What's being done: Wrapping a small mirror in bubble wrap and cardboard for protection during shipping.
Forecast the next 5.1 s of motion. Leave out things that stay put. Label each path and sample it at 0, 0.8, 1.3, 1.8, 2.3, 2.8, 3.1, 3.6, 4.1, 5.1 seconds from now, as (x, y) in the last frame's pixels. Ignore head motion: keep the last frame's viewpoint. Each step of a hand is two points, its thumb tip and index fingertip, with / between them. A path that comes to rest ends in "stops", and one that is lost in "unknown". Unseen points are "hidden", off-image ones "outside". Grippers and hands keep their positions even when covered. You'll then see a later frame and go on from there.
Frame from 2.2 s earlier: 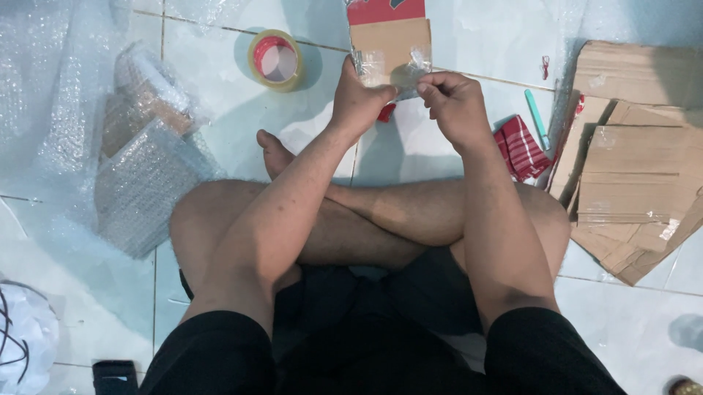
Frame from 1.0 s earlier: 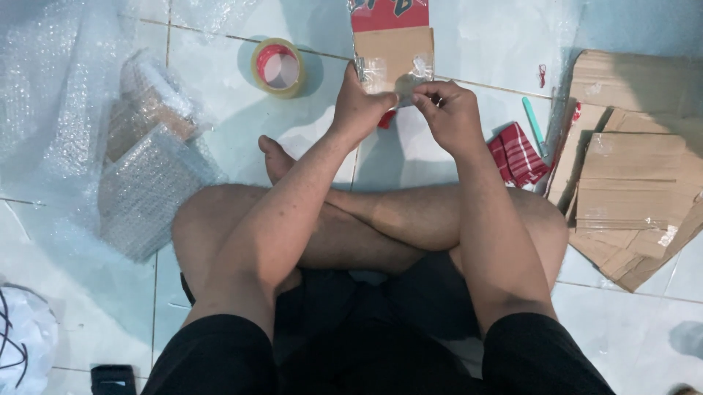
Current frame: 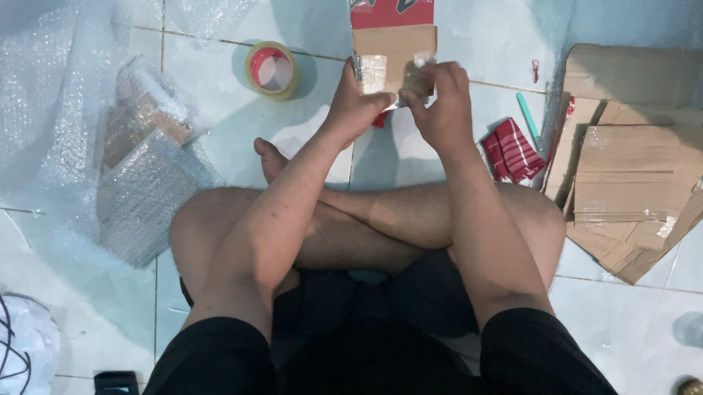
bubble-wrapped mirror with red and brown cardboard: (393, 46) (413, 38) (425, 38) (473, 26) (422, 52) (388, 96) (389, 112) (385, 114) (385, 120) (410, 135)
roll of clear packing tape: (271, 70) (271, 70) (271, 70) (271, 70) (271, 70) (271, 70) (271, 70) (271, 70) (271, 70) (287, 57)
red plastic tape cutter: (380, 120) (380, 120) (380, 120) (412, 130) (481, 168) stops
left hand: (385, 100)/(370, 60) (386, 104)/(376, 60) (379, 97)/(365, 51) (381, 119)/(379, 100) (325, 51)/(320, 36) (324, 70)/(327, 44) (332, 82)/(338, 49) (337, 87)/(326, 58) (348, 100)/(320, 68) (304, 78)/(259, 29)
right hand: (407, 95)/(423, 70) (412, 90)/(426, 61) (417, 91)/(433, 58) (444, 70)/(472, 47) (426, 92)/(441, 58) (409, 116)/(447, 53) (435, 92)/(447, 69) (431, 101)/(444, 85) (432, 92)/(450, 90) (437, 77)/(454, 62)

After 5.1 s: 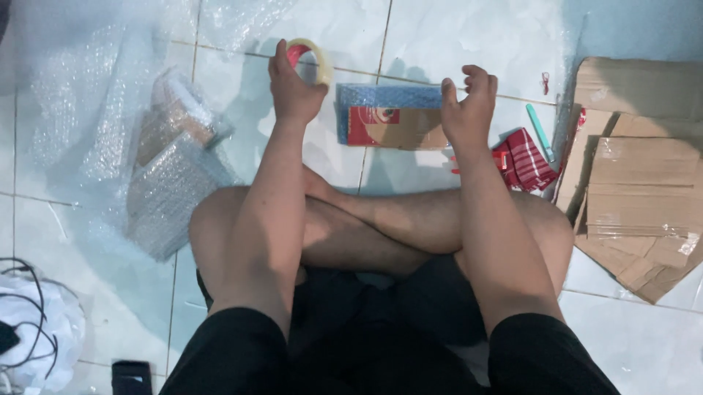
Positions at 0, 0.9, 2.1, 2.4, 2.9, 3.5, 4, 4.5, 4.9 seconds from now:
roll of clear packing tape: (305, 66) (395, 75) (396, 80) (391, 82) (402, 87) (394, 84) (397, 86) (407, 95) (413, 101)
left hand: (322, 87)/(282, 41) (385, 84)/(387, 74) (355, 70)/(378, 71) (376, 72)/(373, 53) (391, 125)/(386, 42) (398, 119)/(377, 37) (404, 131)/(385, 42) (407, 141)/(392, 44) (393, 151)/(399, 53)
right hand: (448, 84)/(464, 70) (419, 96)/(406, 84) (406, 122)/(440, 55) (390, 122)/(411, 80) (409, 127)/(415, 93) (393, 128)/(401, 122) (414, 113)/(419, 118) (430, 101)/(452, 81) (430, 123)/(448, 73)

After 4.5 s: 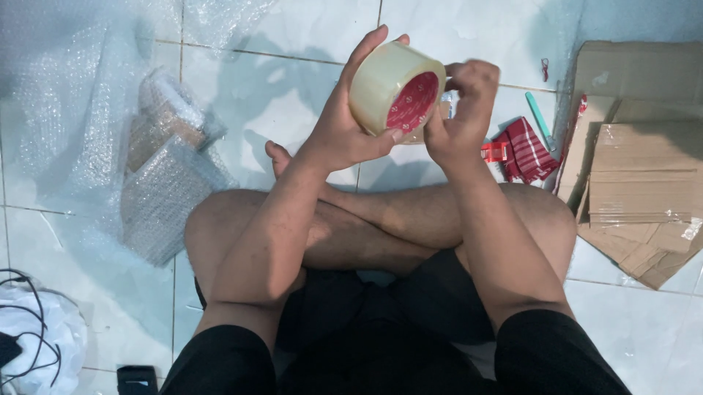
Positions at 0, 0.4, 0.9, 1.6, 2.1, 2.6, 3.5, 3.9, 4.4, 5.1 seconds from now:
roll of clear packing tape: (398, 91) (405, 97) (405, 93) (390, 81) (416, 76) (397, 72) (389, 74) (388, 71) (389, 76) (388, 79)
left hand: (403, 137)/(382, 35) (388, 148)/(390, 44) (375, 115)/(382, 55) (359, 78)/(385, 69) (385, 102)/(376, 34) (404, 116)/(389, 46) (404, 117)/(387, 58) (403, 114)/(383, 61) (401, 119)/(385, 60) (398, 118)/(382, 58)
right hand: (425, 94)/(449, 72) (426, 117)/(444, 64) (419, 120)/(469, 63) (390, 132)/(407, 89) (406, 118)/(421, 75) (404, 116)/(450, 65) (397, 117)/(432, 91) (395, 117)/(413, 115) (395, 119)/(430, 91) (395, 119)/(428, 93)

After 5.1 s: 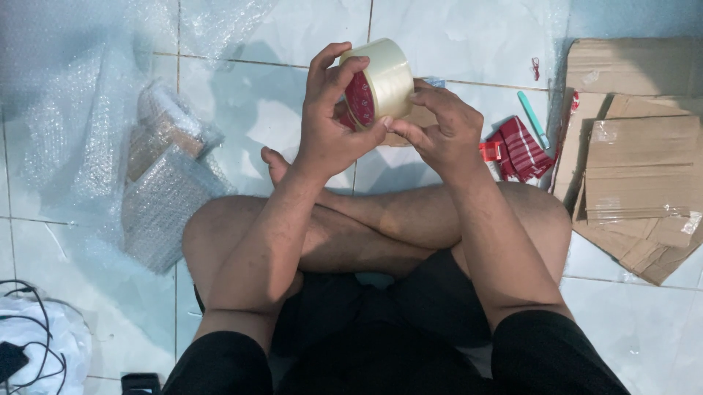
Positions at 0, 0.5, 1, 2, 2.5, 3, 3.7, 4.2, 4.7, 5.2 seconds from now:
left hand: (388, 122)/(368, 64) (394, 117)/(369, 68) (390, 117)/(367, 69) (392, 122)/(388, 80) (396, 124)/(390, 83) (397, 124)/(388, 80) (392, 119)/(374, 70) (391, 121)/(373, 62) stops
right hand: (385, 123)/(416, 96) (388, 119)/(420, 84) (410, 107)/(429, 72) (423, 93)/(427, 91) (424, 105)/(426, 99) (419, 103)/(427, 103) (414, 94)/(418, 87) (413, 98)/(417, 95) (404, 106)/(415, 107) (404, 108)/(406, 101)

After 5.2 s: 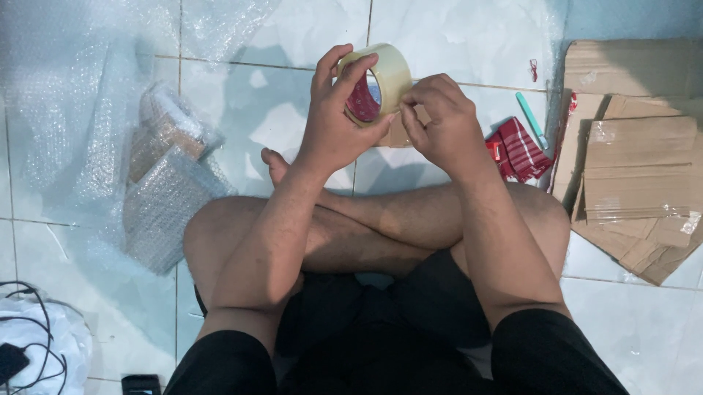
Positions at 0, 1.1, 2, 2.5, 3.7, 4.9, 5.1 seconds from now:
bubble-wrapped mirror with red and brown cardboard: (398, 127) (398, 127) (398, 127) (398, 127) (410, 122) (397, 126) (380, 115)
roll of clear packing tape: (375, 84) (376, 93) (391, 101) (397, 110) (472, 123) (411, 191) (407, 185)
left hand: (387, 121)/(376, 62) (387, 128)/(372, 56) (395, 132)/(393, 117) (399, 124)/(395, 122) (388, 129)/(389, 78) (397, 140)/(392, 148) (398, 135)/(387, 153)
right hand: (404, 107)/(406, 100) (395, 116)/(407, 88) (408, 101)/(410, 98) (421, 102)/(424, 100) (496, 91)/(501, 97) (425, 186)/(425, 188) (427, 182)/(426, 181)

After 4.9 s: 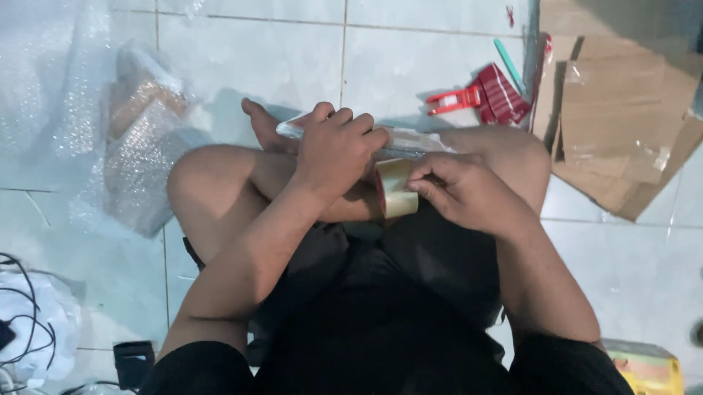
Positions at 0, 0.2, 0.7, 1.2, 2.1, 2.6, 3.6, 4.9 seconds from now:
bubble-wrapped mirror with red and brown cardboard: (371, 137) (350, 126) (348, 113) (358, 116) (370, 112) (370, 113) (354, 108) (306, 108)
roll of clear packing tape: (397, 189) (393, 180) (396, 187) (396, 186) (397, 190) (397, 194) (393, 181) (373, 170)
left hand: (379, 129)/(374, 138) (380, 123)/(369, 144) (384, 131)/(367, 146) (381, 135)/(374, 151) (389, 140)/(378, 145) (389, 142)/(378, 146) (365, 127)/(367, 126) (318, 116)/(321, 105)
right hand: (413, 183)/(412, 184) (414, 177)/(414, 175) (416, 169)/(416, 164) (421, 155)/(426, 155) (416, 157)/(419, 151) (412, 159)/(454, 98) (415, 135)/(438, 80) (370, 189)/(375, 175)

